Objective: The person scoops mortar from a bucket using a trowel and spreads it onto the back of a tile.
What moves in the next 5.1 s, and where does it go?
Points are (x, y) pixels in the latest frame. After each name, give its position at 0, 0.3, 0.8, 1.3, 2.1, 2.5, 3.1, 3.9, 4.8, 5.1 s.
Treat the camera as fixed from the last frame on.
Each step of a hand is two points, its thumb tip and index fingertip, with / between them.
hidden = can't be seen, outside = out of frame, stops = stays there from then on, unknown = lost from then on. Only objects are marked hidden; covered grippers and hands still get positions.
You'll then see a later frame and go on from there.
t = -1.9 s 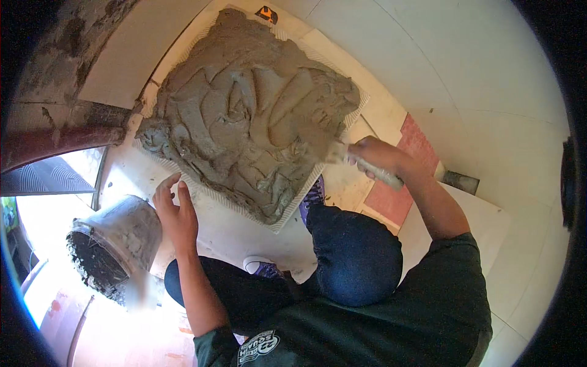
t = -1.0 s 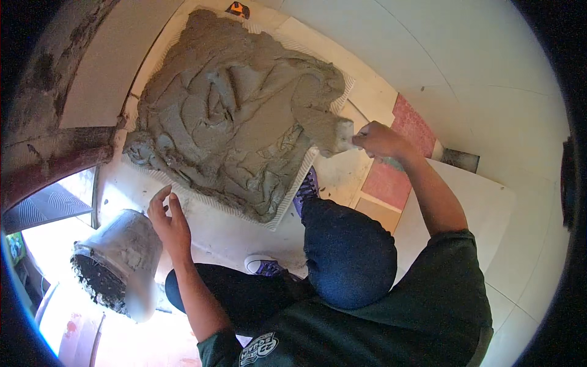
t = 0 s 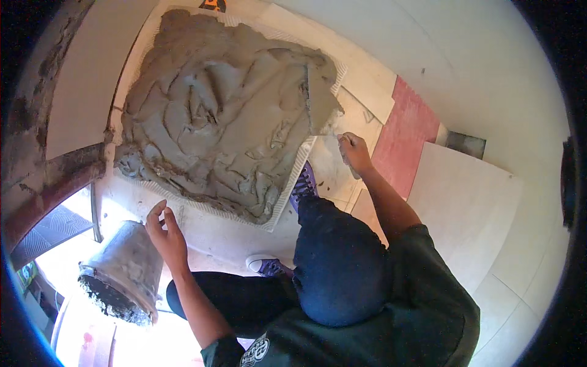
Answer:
pointed trowel with wooden handle: (330, 124) (343, 147) (346, 138) (349, 111) (295, 90) (260, 42) (258, 50) (297, 86) (341, 96) (312, 112)
right hand: (340, 138)/(344, 149) (354, 164)/(359, 171) (352, 162)/(358, 162) (356, 123)/(353, 133) (319, 118)/(322, 107) (277, 66)/(284, 55) (262, 40)/(282, 48) (307, 80)/(322, 81) (356, 91)/(366, 101) (325, 105)/(334, 122)

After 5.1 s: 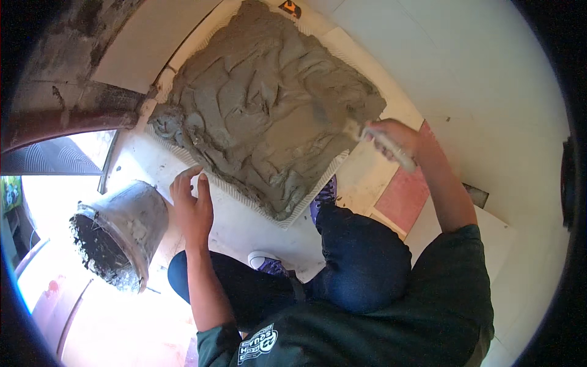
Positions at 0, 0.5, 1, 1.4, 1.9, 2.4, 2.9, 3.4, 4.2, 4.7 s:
pointed trowel with wooden handle: (356, 129) (333, 104) (365, 142) (352, 134) (331, 103) (326, 84) (315, 71) (330, 53) (337, 61) (344, 61)
left hand: (202, 177)/(199, 170) (201, 179)/(199, 172) (202, 177)/(200, 171) (187, 175)/(189, 172) (174, 177)/(183, 180) (179, 178)/(182, 175) stops
right hand: (369, 126)/(371, 142) (339, 98)/(352, 112) (379, 141)/(383, 140) (382, 157)/(388, 151) (326, 127)/(340, 119) (321, 111)/(336, 109) (318, 85)/(333, 90) (326, 66)/(338, 68) (347, 50)/(345, 66) (344, 55)/(344, 66)

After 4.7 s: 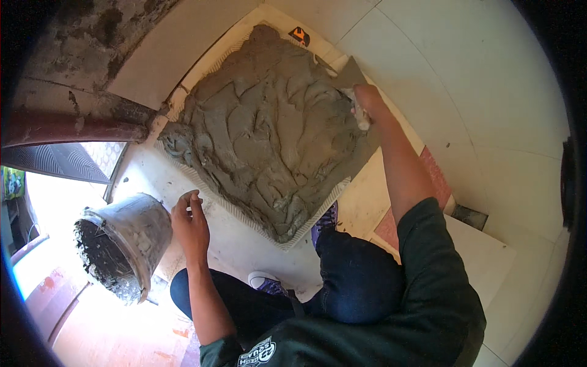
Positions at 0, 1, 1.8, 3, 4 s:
pointed trowel with wooden handle: (350, 90) (363, 116) (259, 131) (115, 231) (120, 259)
left hand: (193, 196)/(195, 193) (196, 197)/(197, 193) (237, 209)/(237, 206) (267, 241)/(261, 226) (255, 228)/(242, 207)
right hand: (351, 85)/(350, 95) (368, 111)/(364, 124) (308, 177)/(314, 162) (128, 235)/(127, 229) (113, 252)/(126, 249)

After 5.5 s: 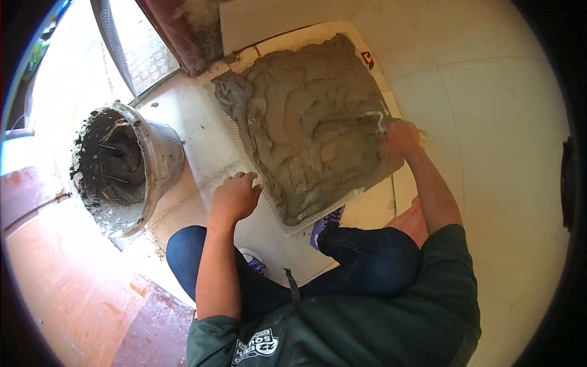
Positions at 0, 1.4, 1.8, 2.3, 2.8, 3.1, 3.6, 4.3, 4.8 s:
pointed trowel with wooden handle: (374, 121) (321, 127) (371, 170) (350, 189) (371, 196) (408, 162) (381, 168) (240, 31) (104, 125)
left hand: (260, 186)/(254, 176) (262, 184)/(255, 175) (263, 183)/(255, 173) (264, 184)/(257, 174) (266, 184)/(260, 174) (263, 183)/(256, 173) (261, 187)/(254, 177) (281, 186)/(276, 179) (318, 192)/(311, 180)
right hand: (384, 137)/(392, 133) (326, 117)/(335, 131) (382, 159)/(386, 169) (362, 181)/(367, 197) (383, 200)/(392, 202) (412, 198)/(423, 189) (370, 195)/(380, 194) (276, 94)/(300, 78) (116, 137)/(121, 132)

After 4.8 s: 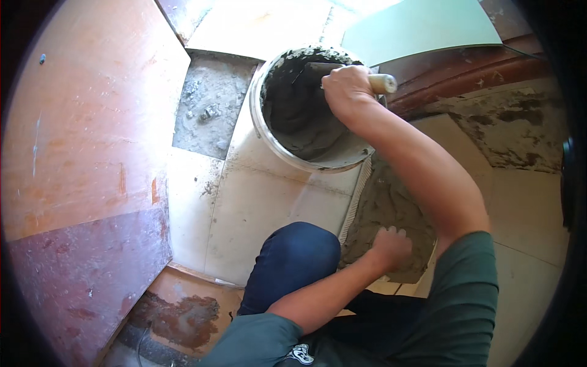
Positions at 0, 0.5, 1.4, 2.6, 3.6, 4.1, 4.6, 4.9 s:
pointed trowel with wooden handle: (338, 73) (325, 113) (435, 181) (400, 288) (401, 274) (407, 249) (392, 267) (400, 281)
left hand: (399, 256)/(399, 247) (402, 260)/(403, 251) (348, 233)/(340, 225) (346, 227)/(338, 220) (351, 227)/(342, 220) stops
right hand: (336, 93)/(340, 94) (324, 128)/(327, 127) (447, 220)/(450, 212) (411, 290)/(402, 297) (407, 292)/(411, 288) (418, 252)/(411, 264) (405, 270)/(403, 277) (411, 286)/(408, 295)

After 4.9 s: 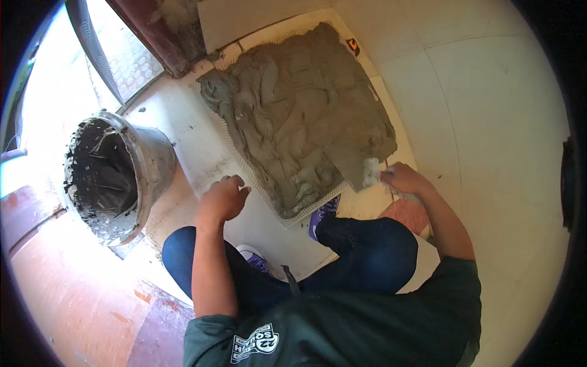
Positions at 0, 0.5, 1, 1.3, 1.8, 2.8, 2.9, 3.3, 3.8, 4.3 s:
pointed trowel with wooden handle: (369, 172) (383, 135) (363, 110) (121, 117) (89, 187) (117, 192) stops
left hand: (248, 189)/(240, 187) (250, 189)/(243, 186) (254, 187)/(246, 183) (250, 180)/(243, 177) (260, 183)/(257, 176) (250, 173)/(243, 172) (247, 168)/(239, 167) (210, 157)/(207, 160) (199, 164)/(209, 166) (212, 154)/(221, 149)
right hand: (380, 174)/(390, 181) (374, 165)/(384, 157) (368, 154)/(376, 138) (171, 156)/(171, 110) (74, 185)/(78, 173) (361, 57)/(357, 57) (410, 84)/(407, 86) (388, 109)/(386, 113) (372, 88)/(364, 96) (372, 92)/(361, 98)

